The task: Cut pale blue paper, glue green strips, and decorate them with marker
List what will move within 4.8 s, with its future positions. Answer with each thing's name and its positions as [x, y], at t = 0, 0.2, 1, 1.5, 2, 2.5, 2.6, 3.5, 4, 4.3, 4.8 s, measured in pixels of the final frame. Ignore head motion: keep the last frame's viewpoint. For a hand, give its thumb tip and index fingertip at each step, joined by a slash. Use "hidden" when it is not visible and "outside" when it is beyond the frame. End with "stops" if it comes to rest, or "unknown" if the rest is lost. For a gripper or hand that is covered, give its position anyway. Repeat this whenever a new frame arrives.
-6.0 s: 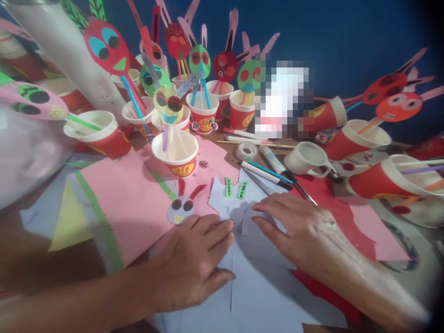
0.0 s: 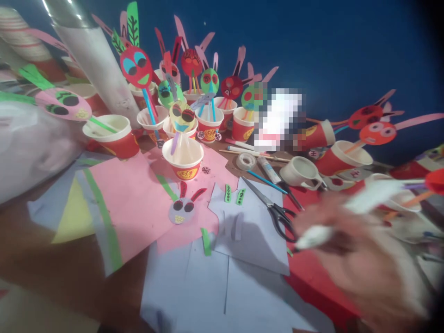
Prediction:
white marker with black tip: [347, 215] [341, 203] [269, 259] [256, 262] [306, 249] [281, 251] [280, 252] [279, 254] [277, 255] [277, 257] [272, 250]
small pale blue paper cutout: [238, 228] [238, 228] [238, 228] [238, 228] [238, 228] [228, 226] stops
right hand: [321, 207]/[302, 227] [326, 197]/[300, 194] [248, 243]/[247, 240] [246, 248]/[236, 243] [270, 231]/[272, 233] [249, 241]/[246, 249] [249, 241]/[247, 250] [247, 240]/[248, 250] [248, 240]/[246, 250] [246, 244]/[245, 252] [248, 240]/[242, 231]

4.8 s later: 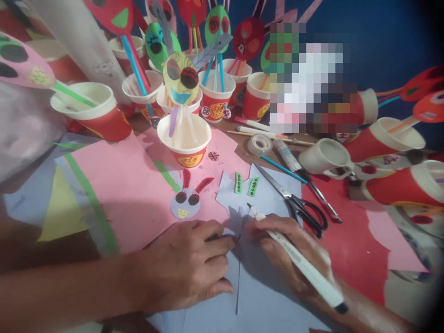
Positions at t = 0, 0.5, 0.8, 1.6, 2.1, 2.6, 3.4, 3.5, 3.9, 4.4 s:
white marker with black tip: [298, 259] [278, 266] [280, 266] [306, 256] [298, 250] [297, 255] [310, 236] [310, 235] [309, 236] [302, 243]
left hand: [234, 288]/[216, 273] [233, 285]/[216, 275] [233, 286]/[218, 273] [233, 286]/[217, 273] [235, 287]/[217, 273] [235, 287]/[216, 274] [233, 285]/[216, 274] [236, 285]/[219, 273] [243, 283]/[228, 268] [241, 279]/[229, 266]
right hand: [265, 242]/[258, 233] [256, 245]/[246, 239] [257, 244]/[245, 237] [266, 245]/[256, 241] [262, 241]/[266, 246] [260, 239]/[263, 248] [269, 226]/[274, 226] [271, 223]/[276, 227] [270, 225]/[275, 234] [262, 229]/[267, 237]

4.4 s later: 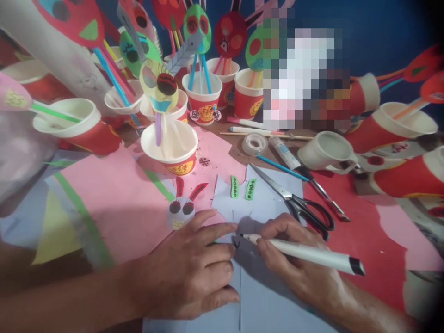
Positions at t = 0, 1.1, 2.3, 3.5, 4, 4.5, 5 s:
white marker with black tip: [304, 252] [306, 250] [301, 258] [286, 264] [290, 262] [289, 261] [316, 256]
left hand: [239, 295]/[227, 280] [238, 295]/[225, 278] [239, 295]/[225, 280] [240, 293]/[225, 284] [224, 252]/[227, 249] [233, 271]/[222, 258] [234, 271]/[219, 260]
right hand: [260, 237]/[266, 246] [257, 239]/[265, 247] [255, 241]/[261, 252] [257, 233]/[244, 233] [258, 232]/[246, 236] [257, 228]/[246, 233] [275, 240]/[257, 234]

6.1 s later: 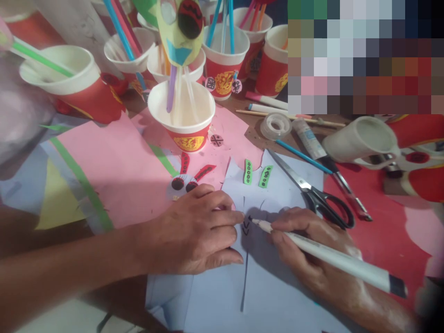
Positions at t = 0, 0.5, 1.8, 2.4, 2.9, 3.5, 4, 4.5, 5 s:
white marker with black tip: [329, 254] [334, 252] [321, 250] [324, 253] [335, 237] [332, 249] [327, 250] [326, 235] [328, 229]
right hand: [280, 227]/[279, 234] [281, 226]/[281, 229] [274, 225]/[273, 230] [275, 229]/[275, 234] [284, 221]/[285, 220] [281, 223]/[285, 229] [280, 226]/[284, 230] [280, 216]/[283, 217] [281, 212]/[284, 217]

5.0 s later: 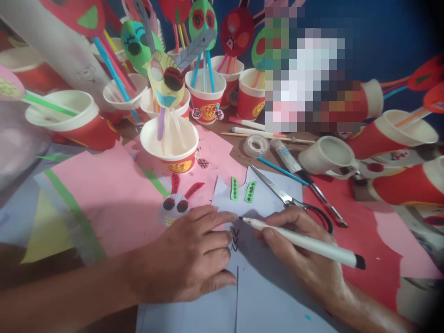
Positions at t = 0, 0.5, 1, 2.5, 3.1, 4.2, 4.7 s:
white marker with black tip: [304, 240] [299, 246] [294, 247] [302, 250] [300, 254] stops
right hand: [265, 227]/[268, 231] [260, 229]/[264, 238] [257, 228]/[260, 236] [262, 230]/[267, 236] [261, 231]/[263, 242] stops

